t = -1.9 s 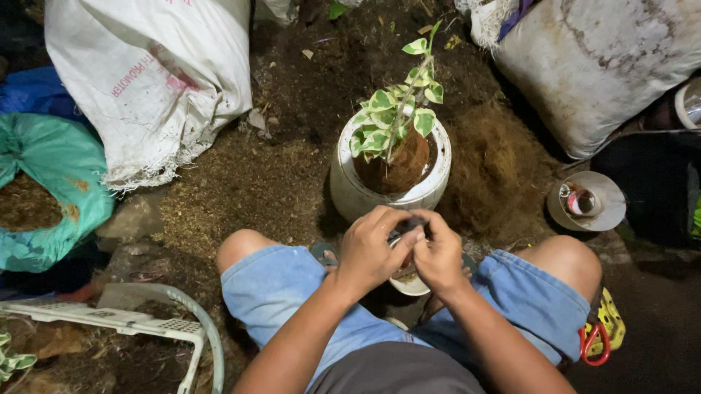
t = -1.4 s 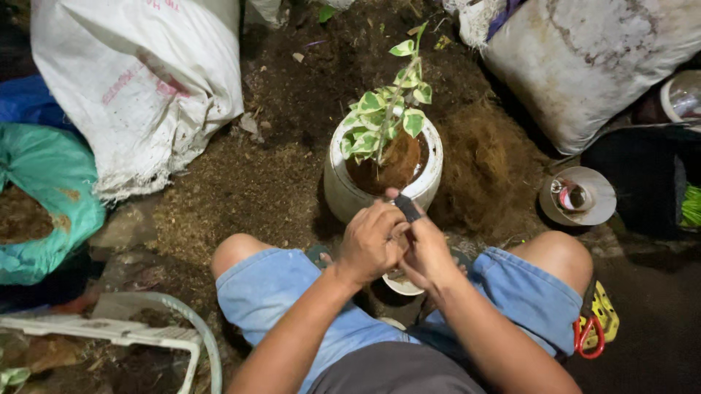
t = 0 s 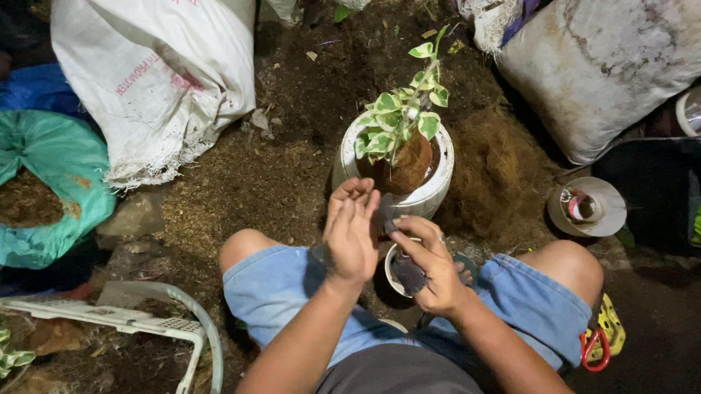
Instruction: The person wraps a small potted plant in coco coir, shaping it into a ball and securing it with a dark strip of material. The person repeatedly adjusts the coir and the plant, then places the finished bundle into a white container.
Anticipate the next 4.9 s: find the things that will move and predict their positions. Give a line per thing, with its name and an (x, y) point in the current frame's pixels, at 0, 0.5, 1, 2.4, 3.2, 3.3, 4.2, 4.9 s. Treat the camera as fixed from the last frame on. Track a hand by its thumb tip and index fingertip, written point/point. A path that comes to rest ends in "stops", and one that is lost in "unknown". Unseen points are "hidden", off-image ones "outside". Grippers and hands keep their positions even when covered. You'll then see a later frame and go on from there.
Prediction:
coco coir ball with variegated plant and hoop: (400, 160) (400, 160) (400, 160) (400, 160) (400, 160) (400, 160) (384, 158) (365, 110)
dark strip of material: (403, 260) (401, 250) (401, 236) (430, 212) (469, 179) (456, 170) (444, 162) (412, 177)
left hand: (349, 204)/(360, 184) (364, 203)/(376, 185) (384, 205)/(391, 186) (435, 239)/(433, 224) (399, 204)/(365, 177) (407, 190)/(367, 154) (339, 126)/(370, 127) (273, 62)/(347, 54)
right hand: (401, 265)/(393, 233) (406, 272)/(404, 237) (393, 273)/(401, 226) (445, 214)/(400, 205) (467, 187)/(463, 176) (455, 175)/(452, 167) (451, 157)/(439, 144) (405, 170)/(387, 146)

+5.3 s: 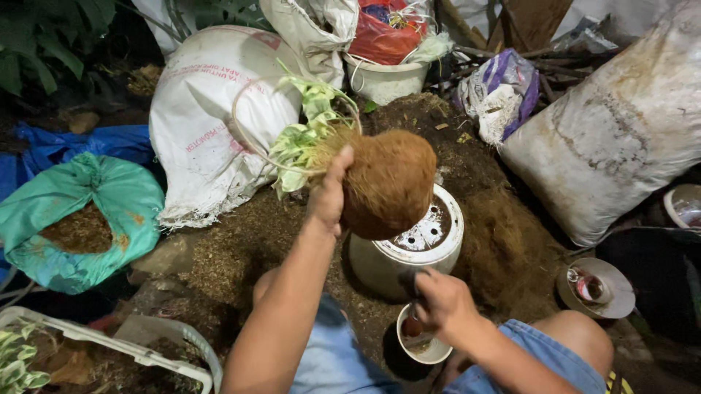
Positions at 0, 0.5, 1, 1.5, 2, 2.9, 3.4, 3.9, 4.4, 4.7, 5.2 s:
coco coir ball with variegated plant and hoop: (386, 183) (411, 250) (391, 231) (404, 243) (411, 267) (420, 292) (399, 264) (392, 245) (420, 295) (418, 285) (419, 283)
dark strip of material: (412, 282) (458, 167) (415, 305) (436, 242) (454, 187) (416, 216) (440, 272) (400, 328) (441, 230) (459, 225) (447, 231)
left hand: (347, 150)/(362, 146) (400, 227)/(396, 227) (398, 217)/(377, 198) (385, 221)/(393, 224) (414, 256)/(401, 235) (390, 261)/(399, 242) (367, 235)/(378, 225) (358, 214)/(376, 209) (381, 248)/(400, 246) (387, 254)/(401, 249) (383, 270)/(387, 240)
right hand: (417, 301)/(414, 283) (464, 187)/(452, 174) (437, 328)/(446, 313) (406, 286)/(401, 272) (445, 198)/(440, 195) (425, 235)/(419, 231) (464, 294)/(439, 276) (412, 338)/(406, 324) (435, 224)/(430, 219) (451, 224)/(443, 219) (412, 273)/(408, 269)

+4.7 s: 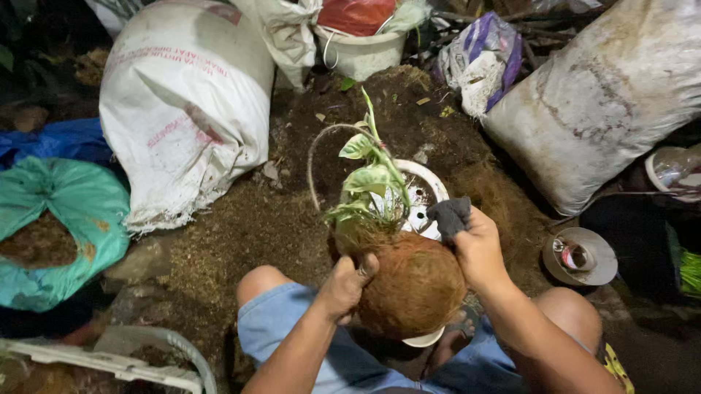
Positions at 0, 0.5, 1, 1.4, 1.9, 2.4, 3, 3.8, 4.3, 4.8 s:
coco coir ball with variegated plant and hoop: (409, 285) (409, 277) (387, 273) (389, 269) (340, 222) (386, 277) (377, 272) (395, 291) (392, 299) (392, 285)
dark strip of material: (449, 214) (436, 222) (423, 230) (421, 244) (418, 256) (423, 187) (418, 266) (415, 206) (415, 217) (411, 210)
left hand: (374, 255)/(389, 244) (371, 266)/(373, 232) (363, 260)/(369, 220) (348, 257)/(349, 217) (283, 208)/(317, 188) (342, 244)/(361, 223) (349, 254)/(351, 215) (362, 267)/(357, 215) (359, 273)/(368, 261) (332, 252)/(340, 229)
right hand: (440, 215)/(431, 209) (401, 258)/(396, 255) (446, 243)/(421, 229) (407, 277)/(399, 253) (420, 264)/(410, 259) (426, 200)/(416, 196) (444, 284)/(424, 270) (422, 224)/(400, 209) (405, 221)/(400, 221) (387, 265)/(383, 256)

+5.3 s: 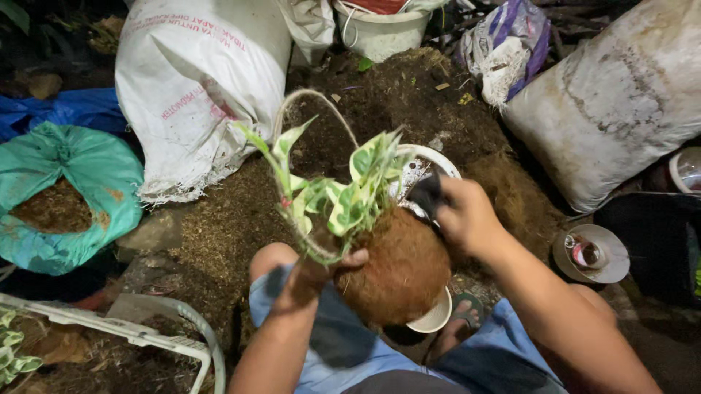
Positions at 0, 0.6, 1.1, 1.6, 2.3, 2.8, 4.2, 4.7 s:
coco coir ball with variegated plant and hoop: (393, 266) (383, 255) (380, 239) (382, 274) (389, 254) (370, 233) (383, 235) (405, 263)
dark strip of material: (426, 193) (418, 264) hidden hidden (420, 200) (390, 319) (383, 311) (438, 177)
left hand: (360, 230)/(364, 199) (368, 238)/(368, 197) (352, 222)/(361, 194) (338, 258)/(367, 232) (372, 231)/(372, 200) (363, 217)/(353, 186) (387, 215)/(371, 199) (405, 243)/(383, 208)
right hand: (438, 208)/(421, 197) (444, 277)/(421, 264) (395, 292)/(384, 277) (406, 230)/(397, 222) (435, 212)/(415, 201) (413, 330)/(410, 315) (391, 330)/(391, 313) (424, 190)/(416, 182)

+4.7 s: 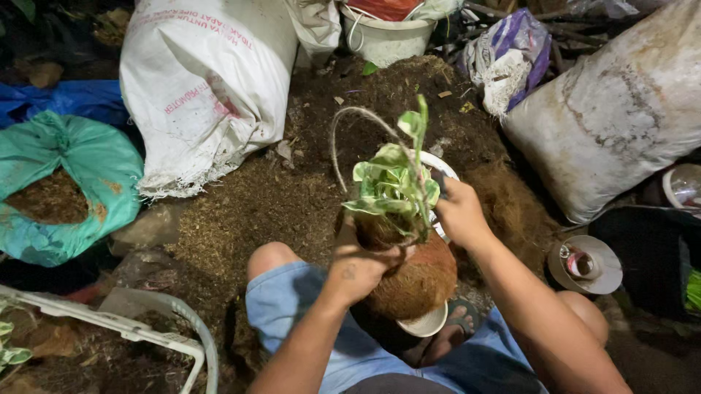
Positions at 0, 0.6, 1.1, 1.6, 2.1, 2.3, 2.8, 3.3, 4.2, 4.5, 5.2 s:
coco coir ball with variegated plant and hoop: (406, 269) (387, 236) (410, 270) (395, 249) (404, 307) (401, 298) (372, 273) (352, 235) (364, 253) (356, 236) (366, 252)
dark strip of material: (440, 184) (389, 314) (431, 183) (393, 326) (419, 214) (397, 229) (424, 224) (411, 261) (395, 301) (386, 322) (374, 336)
left hand: (408, 250)/(386, 214) (388, 221)/(380, 220) (400, 252)/(377, 205) (394, 247)/(388, 224) (368, 274)/(375, 247) (352, 268)/(361, 241) (353, 262)/(357, 222) (306, 201)/(343, 189) (337, 210)/(363, 208) (328, 197)/(358, 199) (328, 217)/(345, 210)
right hand: (425, 197)/(418, 188) (408, 324)/(408, 310) (430, 196)/(420, 188) (413, 349)/(406, 331) (411, 220)/(400, 213) (391, 241)/(382, 230) (424, 232)/(412, 225) (411, 256)/(410, 255) (387, 228)/(378, 219) (401, 334)/(395, 319) (391, 358)/(383, 347)

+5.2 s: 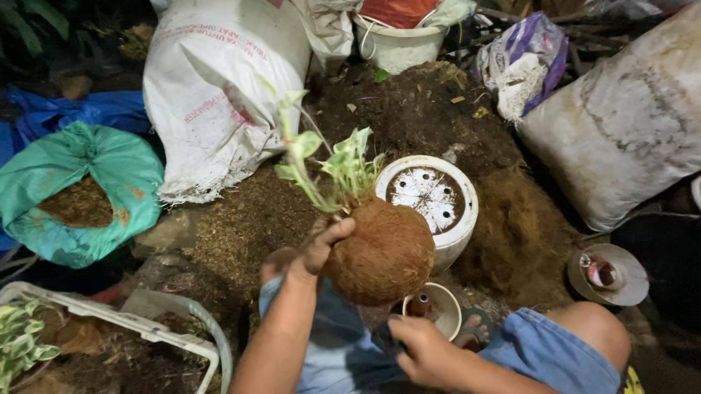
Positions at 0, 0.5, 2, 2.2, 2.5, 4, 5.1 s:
coco coir ball with variegated plant and hoop: (379, 251) (411, 305) (460, 218) (451, 229) (458, 222) (445, 213) (451, 200)
dark strip of material: (387, 335) (422, 240) (508, 208) (483, 221) (491, 204) (492, 206) (461, 213)
left hand: (342, 215)/(359, 209) (381, 253)/(383, 238) (452, 195)/(436, 166) (459, 220)/(440, 191) (462, 217)/(435, 182) (424, 180)/(404, 161) (464, 228)/(433, 176)
right hand: (404, 357)/(395, 347) (420, 243)/(406, 234) (515, 212)/(489, 191) (477, 212)/(469, 210) (489, 196)/(472, 199) (490, 204)/(465, 201) (456, 205)/(465, 183)

